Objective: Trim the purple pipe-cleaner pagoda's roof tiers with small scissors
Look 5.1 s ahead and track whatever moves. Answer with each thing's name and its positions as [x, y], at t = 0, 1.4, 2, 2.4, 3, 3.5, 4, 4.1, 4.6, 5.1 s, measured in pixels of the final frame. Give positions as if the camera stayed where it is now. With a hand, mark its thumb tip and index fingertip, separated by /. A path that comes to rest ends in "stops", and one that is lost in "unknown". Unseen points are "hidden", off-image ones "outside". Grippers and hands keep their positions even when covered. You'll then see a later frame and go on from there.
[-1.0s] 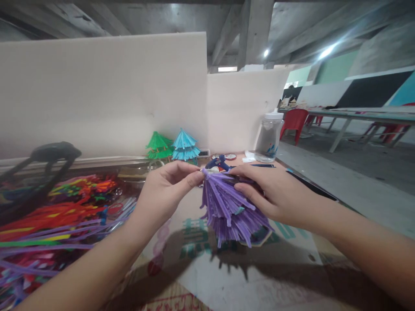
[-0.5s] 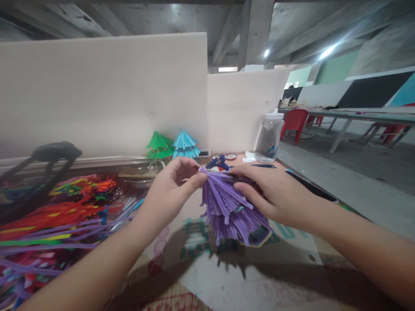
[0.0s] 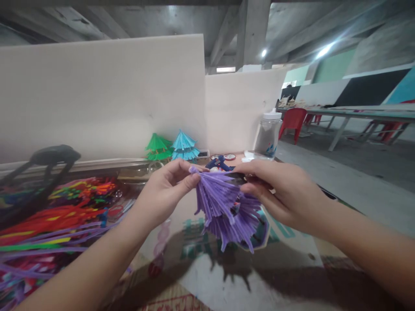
purple pipe-cleaner pagoda: [227, 206] [216, 186] [216, 186] [217, 188] [217, 189] [217, 189] [218, 190] [218, 190] [215, 186] [215, 189]
small dark scissors: [246, 178] [236, 184] [239, 184] [236, 185] [236, 185] [236, 185] [235, 186] [235, 186] [240, 184] [235, 188]
left hand: [204, 173]/[196, 178] [193, 172]/[191, 177] [192, 171]/[190, 174] [195, 172]/[191, 177] [194, 173]/[191, 177] [193, 173]/[192, 177] [195, 174]/[193, 179] [195, 174]/[193, 179] [191, 171]/[189, 173] [192, 171]/[192, 174]
right hand: [242, 184]/[232, 176] [245, 189]/[237, 182] [248, 187]/[239, 182] [243, 190]/[237, 181] [245, 192]/[236, 181] [244, 192]/[237, 181] [245, 194]/[236, 182] [245, 194]/[236, 182] [246, 188]/[239, 179] [246, 193]/[237, 182]

